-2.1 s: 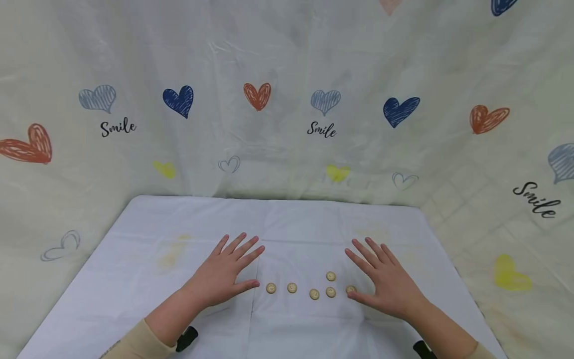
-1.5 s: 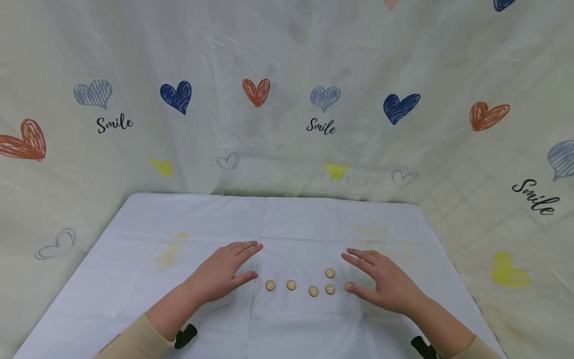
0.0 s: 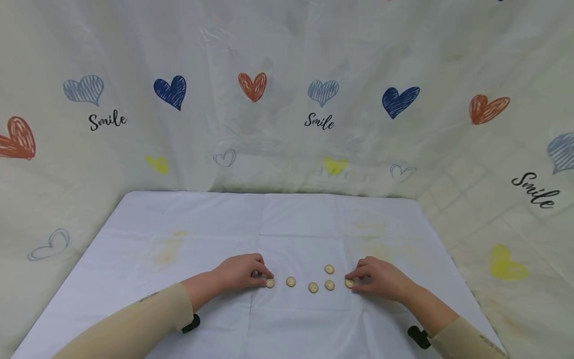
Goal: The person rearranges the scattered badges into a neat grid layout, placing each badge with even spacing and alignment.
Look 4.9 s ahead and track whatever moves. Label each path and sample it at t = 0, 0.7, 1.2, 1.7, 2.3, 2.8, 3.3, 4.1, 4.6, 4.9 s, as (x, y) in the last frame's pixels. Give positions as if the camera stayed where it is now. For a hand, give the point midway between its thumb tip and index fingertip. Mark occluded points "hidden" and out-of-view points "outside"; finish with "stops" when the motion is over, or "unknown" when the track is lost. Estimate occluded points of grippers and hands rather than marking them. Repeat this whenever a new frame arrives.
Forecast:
round wooden badge: (350, 283) (349, 283) (347, 275) (340, 266) (309, 247) (285, 240) (279, 241) stops
right hand: (358, 288) (356, 287) (355, 279) (347, 270) (316, 251) (293, 243) (286, 244) (300, 243) (335, 260) (340, 265)

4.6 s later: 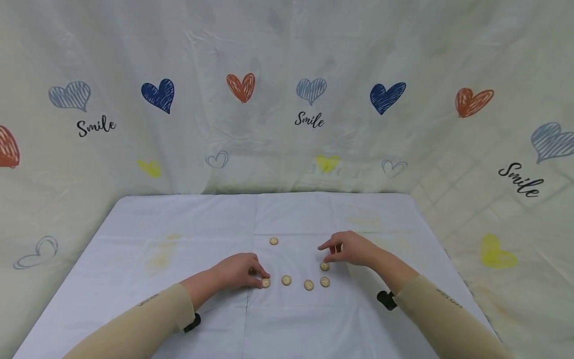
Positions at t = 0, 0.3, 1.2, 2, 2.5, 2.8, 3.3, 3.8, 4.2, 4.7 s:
round wooden badge: (325, 266) (325, 266) (324, 266) (315, 251) (300, 241) stops
right hand: (329, 257) (334, 262) (333, 268) (322, 254) (307, 243) (304, 243) (303, 242) (312, 247) (333, 261) (336, 276)

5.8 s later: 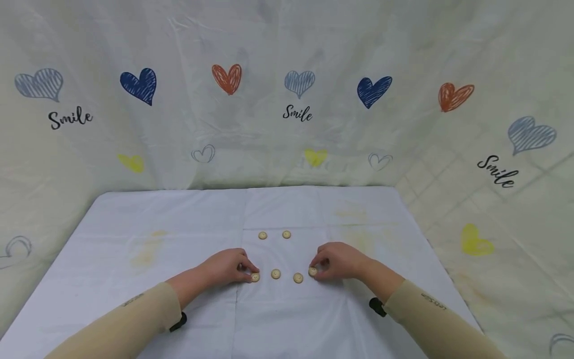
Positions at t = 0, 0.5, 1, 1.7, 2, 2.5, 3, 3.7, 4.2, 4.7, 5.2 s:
round wooden badge: (312, 271) (316, 249) (314, 236) stops
round wooden badge: (298, 277) (298, 277) (298, 277) (298, 277) (298, 277) (298, 277) (298, 277) (298, 278) (298, 278) (298, 270) (314, 252)
right hand: (321, 274) (325, 252) (323, 240) (321, 236) (321, 234) (321, 240) (315, 258) (306, 280) (306, 281) (306, 273) (322, 255)

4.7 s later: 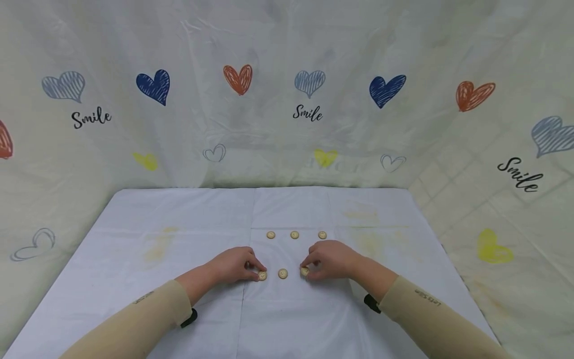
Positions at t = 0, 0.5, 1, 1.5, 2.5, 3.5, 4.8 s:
round wooden badge: (305, 271) (322, 254) (325, 249) (325, 248) hidden hidden hidden
round wooden badge: (283, 273) (283, 273) (283, 273) (283, 273) (283, 273) (283, 273) (290, 261)
right hand: (312, 274) (329, 256) (334, 251) (334, 251) (326, 251) (291, 274) (297, 263)

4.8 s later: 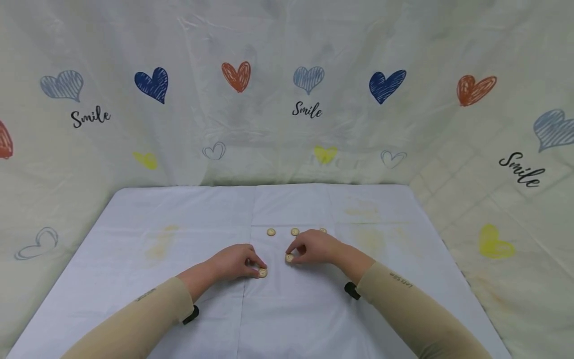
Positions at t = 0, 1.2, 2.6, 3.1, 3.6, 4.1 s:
round wooden badge: (290, 258) (295, 244) stops
right hand: (297, 260) (303, 246) (334, 241) (334, 246) stops

